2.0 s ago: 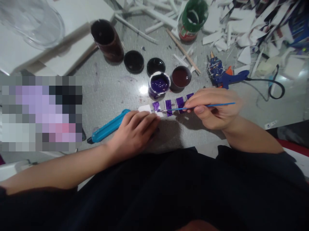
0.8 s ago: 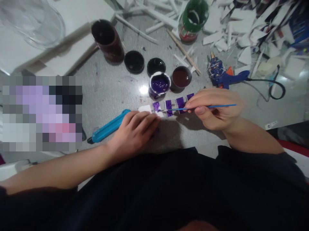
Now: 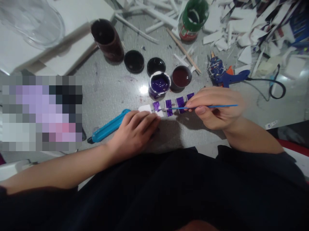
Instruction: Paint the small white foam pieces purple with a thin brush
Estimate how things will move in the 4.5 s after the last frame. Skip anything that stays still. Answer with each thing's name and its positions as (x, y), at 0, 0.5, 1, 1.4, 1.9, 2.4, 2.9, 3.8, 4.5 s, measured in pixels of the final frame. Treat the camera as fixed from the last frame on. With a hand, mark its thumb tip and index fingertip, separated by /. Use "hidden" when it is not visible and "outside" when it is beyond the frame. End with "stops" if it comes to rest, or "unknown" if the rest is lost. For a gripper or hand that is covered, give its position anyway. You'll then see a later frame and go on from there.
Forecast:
right hand: (187, 110)/(184, 111) (188, 110)/(186, 111) (189, 109)/(186, 110) (189, 109)/(186, 110) (190, 109)/(186, 111) (193, 107)/(185, 106) (191, 103)/(183, 104) (190, 103)/(182, 105) (189, 104)/(181, 104)

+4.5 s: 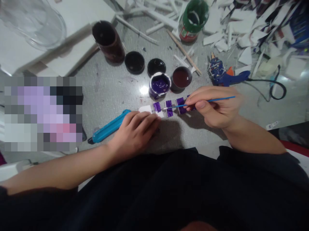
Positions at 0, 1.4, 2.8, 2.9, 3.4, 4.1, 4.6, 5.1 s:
thin blue paintbrush: (196, 104) (195, 104) (191, 108) (191, 108) (189, 111) (184, 114) stops
right hand: (189, 105)/(181, 105) (189, 106)/(182, 105) (185, 112)/(177, 112) (185, 112)/(177, 112) (183, 116)/(177, 115) (178, 120)/(176, 116) stops

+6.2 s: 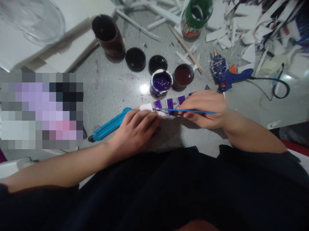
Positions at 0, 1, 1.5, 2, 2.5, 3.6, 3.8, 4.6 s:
thin blue paintbrush: (185, 111) (195, 104) (198, 105) (196, 104) (195, 101) (192, 108) (191, 110) (189, 111)
right hand: (179, 117)/(174, 116) (189, 107)/(184, 110) (190, 107)/(185, 112) (189, 106)/(185, 111) (190, 102)/(184, 105) (188, 113)/(179, 110) (186, 114)/(176, 111) (184, 115)/(177, 111)

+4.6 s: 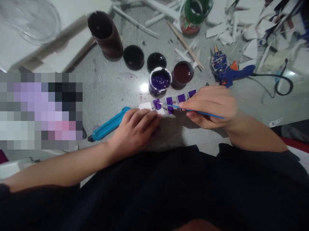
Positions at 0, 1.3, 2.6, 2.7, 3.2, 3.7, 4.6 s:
thin blue paintbrush: (188, 110) (182, 109) (182, 106) (184, 105) (208, 106) (206, 105) (201, 102)
right hand: (184, 114)/(176, 110) (180, 115)/(174, 109) (182, 113)/(172, 105) (186, 112)/(174, 106) (202, 109)/(186, 104) (205, 107)/(188, 109) (197, 102)/(184, 106)

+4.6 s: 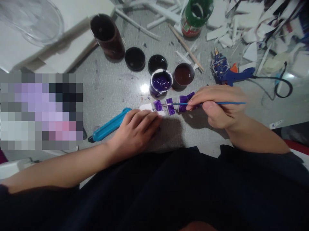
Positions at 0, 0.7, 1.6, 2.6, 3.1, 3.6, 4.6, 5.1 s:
thin blue paintbrush: (202, 103) (199, 103) (200, 103) (194, 108) (188, 112) (188, 112) (183, 114) (183, 115)
right hand: (198, 104)/(185, 107) (195, 104)/(183, 109) (196, 103)/(184, 108) (188, 109)/(179, 113) (182, 117)/(178, 115) (182, 117)/(179, 115) (177, 117)/(174, 111) (177, 117)/(174, 112)

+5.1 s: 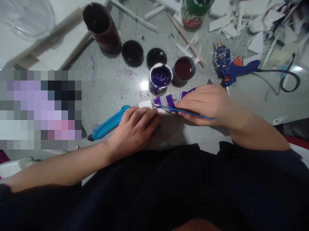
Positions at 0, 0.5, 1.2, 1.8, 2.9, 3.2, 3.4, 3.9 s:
thin blue paintbrush: (183, 112) (183, 113) (168, 117) (168, 117) (172, 118) (244, 93) (245, 51) (242, 50)
right hand: (177, 114)/(174, 109) (179, 112)/(175, 107) (177, 111)/(175, 106) (177, 113)/(176, 108) (180, 120)/(174, 127) (188, 130)/(187, 119) (194, 118)/(187, 107) (248, 58)/(200, 73)

